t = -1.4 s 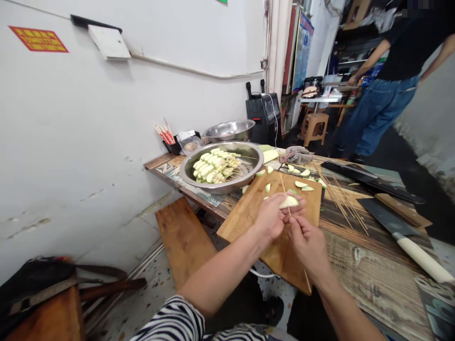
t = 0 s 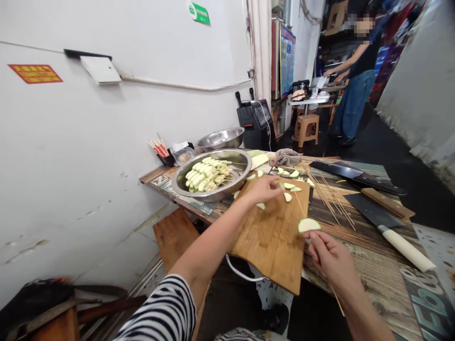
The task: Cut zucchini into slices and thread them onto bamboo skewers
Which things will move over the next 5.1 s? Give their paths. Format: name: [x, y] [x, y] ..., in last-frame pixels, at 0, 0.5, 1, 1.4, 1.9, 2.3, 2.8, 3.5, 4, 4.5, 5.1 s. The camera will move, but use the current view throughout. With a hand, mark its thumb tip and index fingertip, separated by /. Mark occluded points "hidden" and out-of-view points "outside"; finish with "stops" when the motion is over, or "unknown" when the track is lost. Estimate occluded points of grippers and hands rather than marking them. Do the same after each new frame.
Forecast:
bamboo skewer: [318, 250] [290, 256] [290, 258] [290, 255] [286, 256] [287, 258] [287, 257] [285, 257] [284, 255] [284, 259] [283, 253]
half-moon zucchini slice: [309, 225] [281, 232] [281, 234] [281, 233] [277, 236] [276, 234] [278, 235] [276, 234] [275, 232] [274, 230] [274, 223]
half-moon zucchini slice: hidden [260, 190] [256, 195] [253, 197] [256, 193] [257, 195] [258, 194] [260, 196] [261, 194] [263, 195] [268, 197]
left hand: [282, 191]/[283, 185] [256, 187]/[262, 184] [253, 189]/[258, 189] [255, 187]/[255, 190] [253, 188]/[259, 186] [254, 190]/[258, 190] [255, 190]/[259, 190] [259, 190]/[262, 193] [257, 189]/[261, 193] [260, 191]/[262, 192] [264, 193]/[267, 195]
right hand: [307, 231]/[302, 237] [280, 240]/[278, 243] [279, 243]/[278, 245] [279, 242]/[279, 244] [276, 245]/[275, 247] [275, 243]/[275, 246] [276, 244]/[277, 246] [273, 242]/[273, 244] [273, 243]/[273, 245] [270, 237]/[271, 241] [270, 231]/[270, 234]

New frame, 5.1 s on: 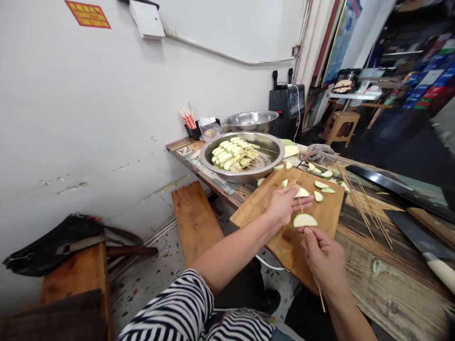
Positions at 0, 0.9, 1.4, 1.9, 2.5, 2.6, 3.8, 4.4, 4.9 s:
bamboo skewer: [311, 253] [357, 263] [359, 267] [361, 270] [323, 261] [321, 260] [318, 259] [315, 253] [311, 250]
half-moon zucchini slice: [305, 221] [354, 233] [355, 243] [357, 246] [315, 234] [312, 234] [310, 233] [308, 227] [305, 222]
half-moon zucchini slice: [302, 192] [353, 219] [354, 229] [355, 231] [311, 221] [308, 221] [307, 219] [306, 214] [304, 209]
left hand: [298, 187]/[302, 190] [301, 178]/[301, 175] [299, 170]/[294, 165] [306, 166]/[301, 163] [293, 180]/[299, 180] [291, 179]/[296, 180] [296, 181]/[300, 183] [296, 178]/[299, 179] [296, 178]/[296, 178]
right hand: [302, 227]/[297, 230] [352, 240]/[336, 239] [363, 252]/[340, 251] [361, 256]/[340, 253] [316, 245]/[306, 245] [313, 243]/[304, 244] [311, 242]/[302, 241] [307, 235]/[300, 235] [304, 228]/[297, 230]

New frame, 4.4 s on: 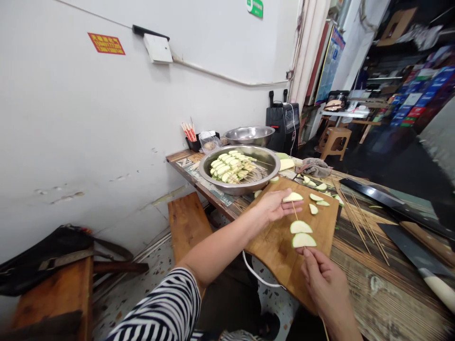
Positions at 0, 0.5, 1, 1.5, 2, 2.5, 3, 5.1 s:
bamboo skewer: [311, 268] [307, 264] [306, 268] [309, 263] [314, 263] [308, 256] [312, 257] [350, 275]
half-moon zucchini slice: [304, 241] [301, 235] [301, 236] [302, 233] [301, 230] [301, 229] [304, 231] [344, 247]
half-moon zucchini slice: [301, 227] [299, 222] [299, 224] [299, 221] [298, 219] [299, 217] [301, 220] [340, 232]
half-moon zucchini slice: [292, 197] [293, 195] [296, 200] [294, 199] [296, 199] [299, 205] [298, 208] [336, 218]
left hand: [291, 191]/[294, 193] [291, 191]/[291, 192] [294, 195]/[294, 196] [292, 194]/[292, 195] [294, 196]/[294, 196] [296, 200]/[297, 201] [295, 204]/[297, 204] [310, 196]/[316, 189]
right hand: [303, 249]/[296, 249] [299, 242]/[293, 244] [299, 245]/[294, 249] [302, 240]/[294, 243] [306, 235]/[294, 240] [301, 238]/[295, 241] [306, 247]/[299, 248] [347, 263]/[334, 261]

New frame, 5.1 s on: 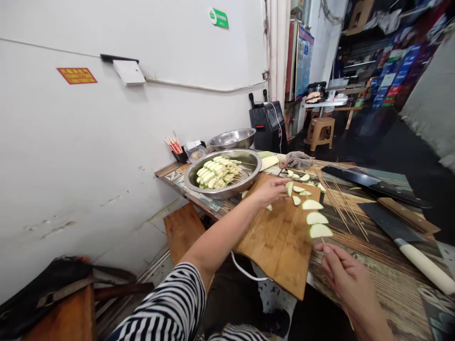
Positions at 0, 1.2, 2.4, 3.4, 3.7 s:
bamboo skewer: [328, 256] hidden [301, 259] [296, 259] [294, 259]
half-moon zucchini slice: [321, 231] hidden [292, 239] [288, 236] [288, 238]
half-moon zucchini slice: [316, 218] hidden [286, 227] stops
half-moon zucchini slice: [311, 205] hidden [280, 215] [279, 211] [280, 211]
half-moon zucchini slice: [289, 189] [256, 192] [268, 198] [273, 196] [276, 195]
left hand: [289, 189]/[293, 181] [257, 193]/[260, 190] [266, 195]/[268, 195] [270, 191]/[274, 193] [273, 192]/[275, 193]

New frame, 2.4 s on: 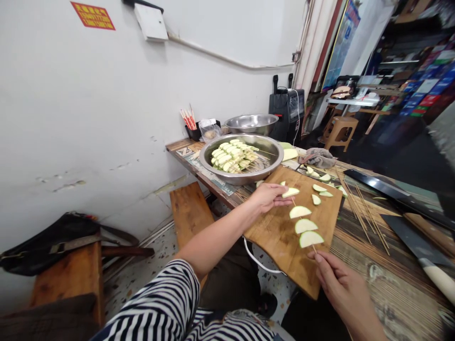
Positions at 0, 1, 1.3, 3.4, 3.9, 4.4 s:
bamboo skewer: [318, 260] [314, 260] [312, 259] [351, 245] [243, 154] [236, 156]
half-moon zucchini slice: [311, 239] [308, 235] [307, 237] [345, 233] hidden hidden
half-moon zucchini slice: [306, 225] [304, 222] [305, 224] [336, 217] hidden hidden
half-moon zucchini slice: [300, 212] [301, 208] [302, 209] [328, 201] hidden hidden
half-moon zucchini slice: [290, 192] [296, 192] [300, 192] [319, 186] hidden hidden
left hand: [288, 189]/[291, 190] [294, 186]/[299, 189] [297, 188]/[301, 190] [265, 202]/[271, 196] [227, 212]/[232, 211] [223, 212]/[228, 211]
right hand: [316, 258]/[309, 256] [309, 254]/[301, 250] [307, 255]/[299, 251] [339, 257]/[340, 245] [245, 153]/[247, 158] [238, 156]/[242, 160]

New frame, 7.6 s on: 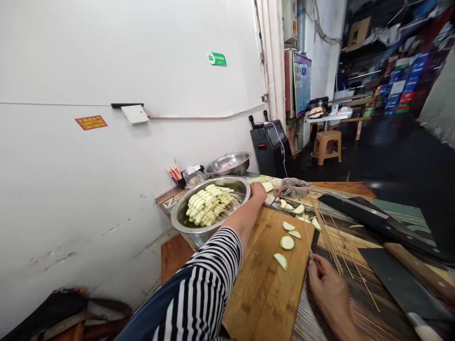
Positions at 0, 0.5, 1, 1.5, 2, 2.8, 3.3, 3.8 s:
bamboo skewer: [311, 252] [314, 247] [312, 248] [330, 246] hidden hidden hidden hidden
zucchini half: [265, 188] [279, 181] [250, 237] [257, 249] [238, 259] stops
left hand: [266, 191]/[262, 186] [280, 195]/[271, 183] [238, 245]/[243, 232] [245, 268]/[256, 253] [218, 268]/[221, 268] [195, 261]/[198, 266] [200, 268]/[197, 277] [209, 273]/[213, 273]
right hand: [310, 261]/[308, 257] [314, 259]/[311, 254] [312, 254]/[312, 253] [325, 253]/[331, 252] unknown

